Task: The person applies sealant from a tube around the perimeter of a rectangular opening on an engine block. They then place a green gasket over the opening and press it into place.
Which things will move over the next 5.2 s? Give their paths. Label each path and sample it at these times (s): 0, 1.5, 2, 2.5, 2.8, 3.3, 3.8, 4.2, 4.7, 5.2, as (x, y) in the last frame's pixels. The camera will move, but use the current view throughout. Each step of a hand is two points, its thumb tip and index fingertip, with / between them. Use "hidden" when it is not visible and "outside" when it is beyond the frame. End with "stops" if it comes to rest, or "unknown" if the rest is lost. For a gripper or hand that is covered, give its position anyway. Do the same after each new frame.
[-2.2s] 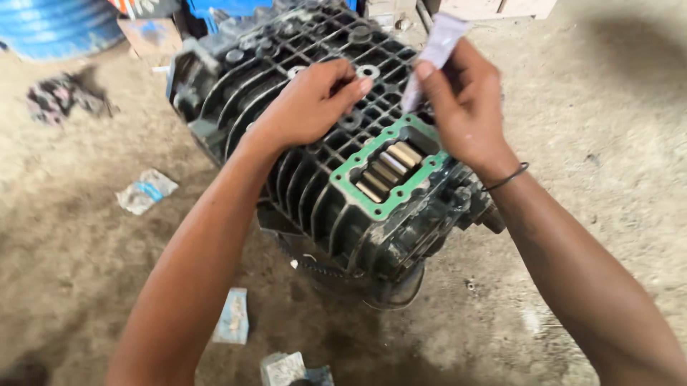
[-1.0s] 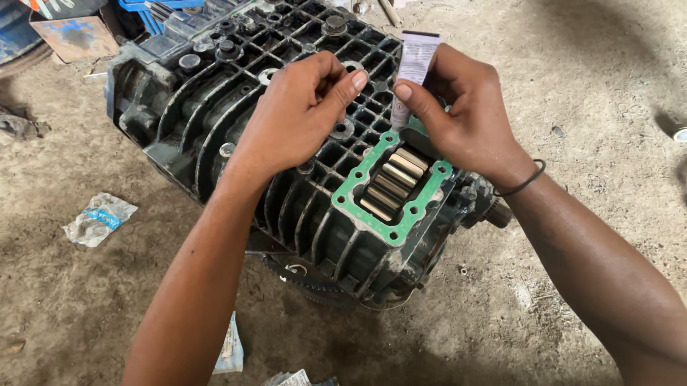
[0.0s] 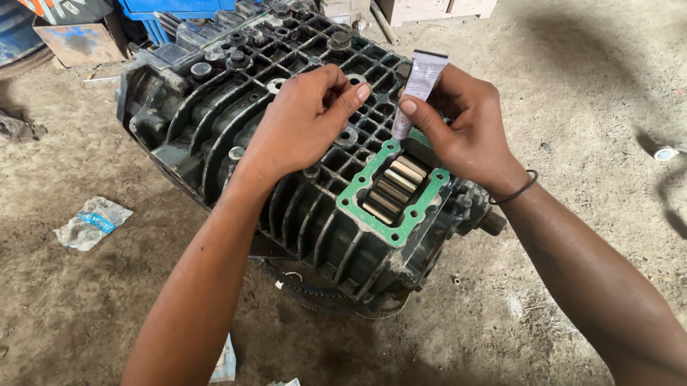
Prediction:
pale purple sealant tube: (418, 91) (404, 93) (410, 87) (410, 86) (416, 82) (416, 78) (426, 82) (425, 86) (437, 82) (428, 81)
right hand: (403, 106)/(407, 95) (388, 116)/(392, 104) (394, 111)/(400, 102) (396, 106)/(402, 96) (398, 104)/(404, 95) (401, 97)/(408, 90) (411, 102)/(417, 90) (410, 106)/(414, 94) (418, 103)/(424, 95) (414, 101)/(419, 91)

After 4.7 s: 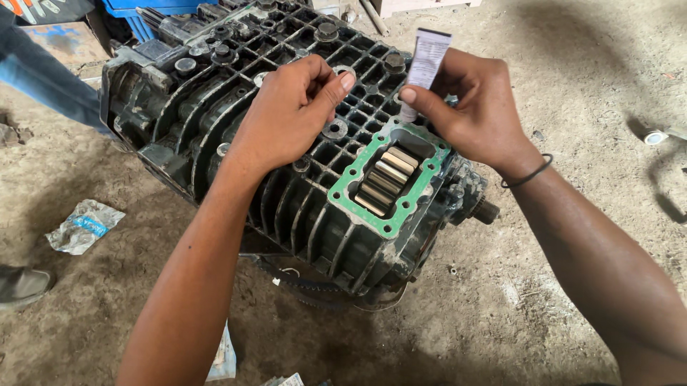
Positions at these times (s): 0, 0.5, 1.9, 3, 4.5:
pale purple sealant tube: (422, 72) (413, 71) (435, 84) (460, 94) (474, 98)
right hand: (403, 94)/(409, 85) (399, 92)/(405, 82) (416, 107)/(419, 95) (441, 115)/(448, 108) (452, 119)/(460, 112)

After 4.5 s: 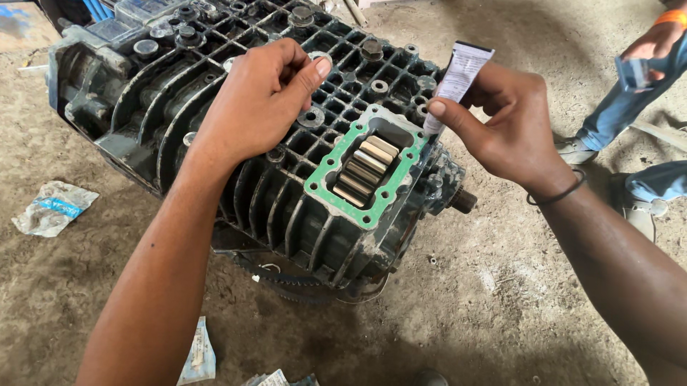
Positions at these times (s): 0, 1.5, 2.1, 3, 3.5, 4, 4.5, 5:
pale purple sealant tube: (453, 85) (451, 95) (463, 77) (441, 89) (445, 82) (441, 94) (435, 99) (428, 106)
right hand: (431, 106)/(440, 99) (429, 118)/(436, 110) (438, 103)/(444, 93) (422, 112)/(427, 102) (425, 106)/(432, 94) (422, 118)/(428, 110) (415, 124)/(420, 116) (410, 130)/(416, 121)

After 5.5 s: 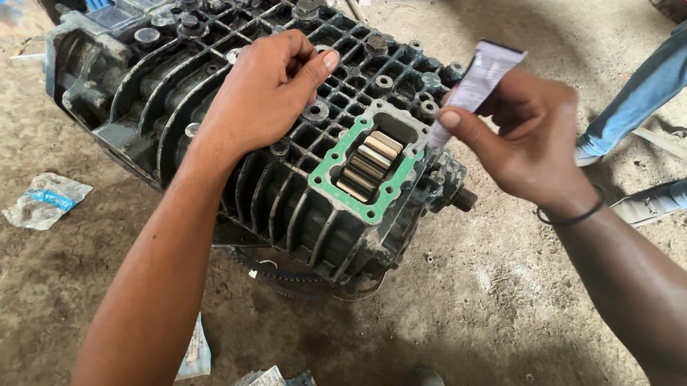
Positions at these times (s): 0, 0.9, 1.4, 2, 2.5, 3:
pale purple sealant tube: (472, 89) (449, 106) (443, 111) (442, 114) (433, 127) (421, 145)
right hand: (443, 116)/(446, 111) (426, 132)/(433, 125) (421, 133)/(426, 125) (420, 137)/(423, 126) (412, 149)/(416, 140) (401, 170)/(407, 161)

